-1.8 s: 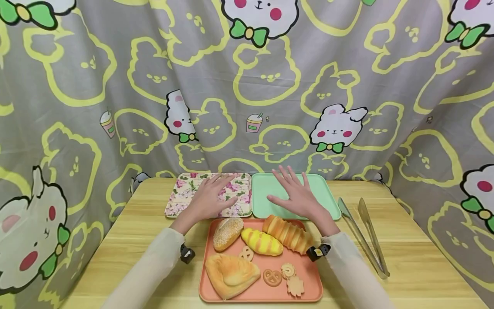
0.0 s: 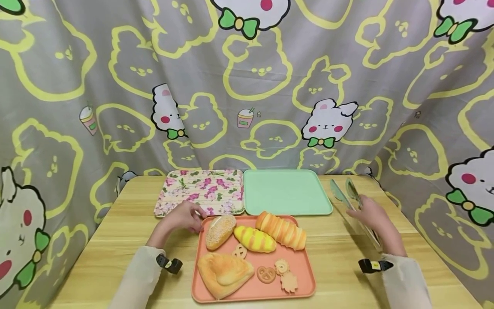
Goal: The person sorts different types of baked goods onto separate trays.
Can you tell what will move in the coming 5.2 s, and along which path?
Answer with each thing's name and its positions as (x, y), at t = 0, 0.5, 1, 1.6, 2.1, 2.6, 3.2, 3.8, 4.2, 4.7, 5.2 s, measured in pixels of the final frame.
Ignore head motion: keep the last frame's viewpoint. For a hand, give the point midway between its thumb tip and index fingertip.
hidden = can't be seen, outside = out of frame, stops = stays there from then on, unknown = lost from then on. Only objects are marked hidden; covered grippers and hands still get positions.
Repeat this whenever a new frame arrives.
metal serving tongs: (357, 212) (318, 171) (304, 199) (304, 215) (302, 215) (305, 201) (324, 174) (327, 179) (328, 179) (329, 180) (323, 172)
long orange striped bread: (281, 231) (281, 231) (281, 231) (281, 231) (282, 231) (279, 212) (301, 172) (307, 181) (308, 182) stops
right hand: (355, 204) (322, 174) (313, 203) (314, 219) (312, 216) (316, 200) (334, 178) (337, 182) (336, 186) (338, 184) (334, 177)

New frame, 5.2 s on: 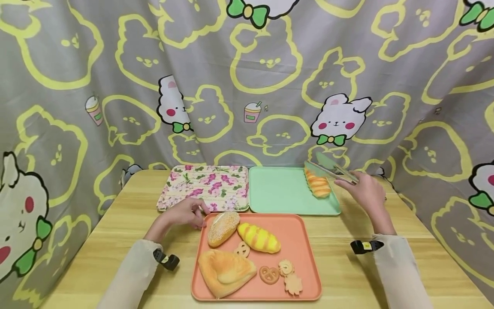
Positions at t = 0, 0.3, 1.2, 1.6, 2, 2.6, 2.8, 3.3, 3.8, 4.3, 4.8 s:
metal serving tongs: (333, 170) (313, 169) (282, 223) (284, 225) (285, 224) (290, 211) (294, 199) (316, 168) (321, 164) (316, 174) (315, 177)
yellow striped bread roll: (259, 238) (259, 238) (259, 238) (259, 238) (259, 236) (260, 220) (262, 203) (284, 160) (300, 155) (300, 169) (299, 174)
right hand: (344, 176) (324, 176) (294, 223) (297, 226) (297, 224) (301, 214) (308, 202) (329, 173) (334, 171) (327, 181) (325, 184)

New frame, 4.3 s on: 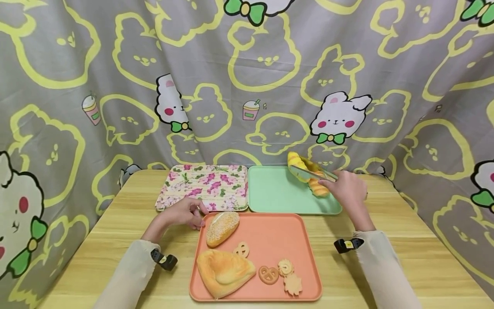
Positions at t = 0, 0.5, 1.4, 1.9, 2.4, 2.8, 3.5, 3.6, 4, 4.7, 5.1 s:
metal serving tongs: (316, 173) (315, 176) (314, 179) (313, 178) (294, 176) (268, 210) (253, 243) (253, 243) (253, 242) (251, 243) (260, 225)
yellow striped bread roll: (299, 167) (298, 173) (297, 179) stops
triangular golden pastry: (224, 272) (224, 272) (224, 272) (224, 272) (224, 272) (224, 272) (224, 272) (224, 272) (224, 272) (222, 268) (223, 246)
right hand: (327, 180) (325, 183) (325, 185) (324, 185) (306, 183) (281, 211) (266, 240) (265, 240) (266, 242) (266, 242) (274, 228)

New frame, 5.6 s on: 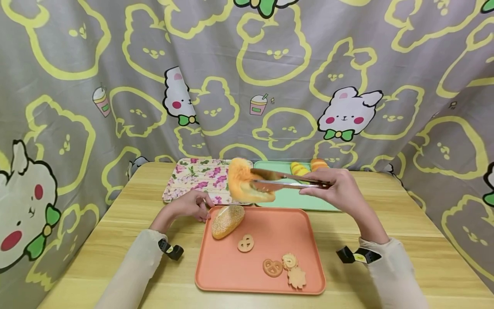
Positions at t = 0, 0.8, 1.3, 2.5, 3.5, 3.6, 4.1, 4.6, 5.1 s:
metal serving tongs: (289, 180) (301, 161) (301, 167) (299, 172) (290, 164) (286, 165) (271, 185) (261, 201) (256, 207)
triangular golden pastry: (247, 182) (270, 159) (274, 168) (279, 173) stops
right hand: (304, 188) (312, 168) (314, 177) (313, 176) (300, 172) (297, 175) (283, 188) (271, 201) (268, 204)

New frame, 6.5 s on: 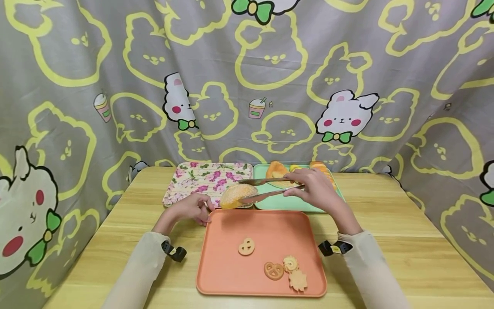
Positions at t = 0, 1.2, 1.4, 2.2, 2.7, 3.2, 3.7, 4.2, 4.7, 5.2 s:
metal serving tongs: (272, 187) (296, 182) (296, 182) (297, 186) (298, 187) (295, 183) (276, 194) (265, 220) (262, 226) (261, 227)
oval sesame bread roll: (239, 197) (270, 187) (272, 188) (272, 191) stops
right hand: (284, 188) (312, 186) (311, 184) (310, 187) (311, 187) (308, 183) (289, 192) (279, 212) (276, 220) (275, 220)

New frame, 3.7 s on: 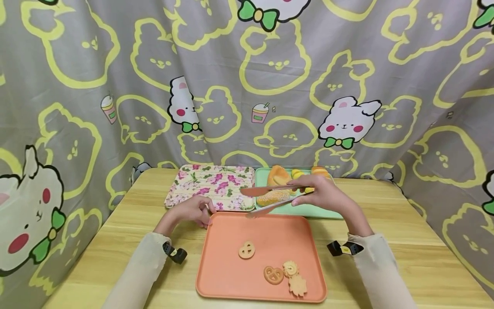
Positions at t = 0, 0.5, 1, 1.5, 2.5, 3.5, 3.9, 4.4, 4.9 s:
metal serving tongs: (278, 197) (266, 223) (263, 229) (262, 230) (264, 216) (262, 165) (261, 166) (260, 169) (260, 171)
small round cookie with holes: (247, 250) (247, 250) (247, 250) (245, 247) (242, 228) (241, 165) (244, 167) (246, 173) (246, 175)
right hand: (290, 196) (280, 215) (277, 224) (276, 224) (277, 212) (273, 167) (270, 170) (273, 177) (271, 178)

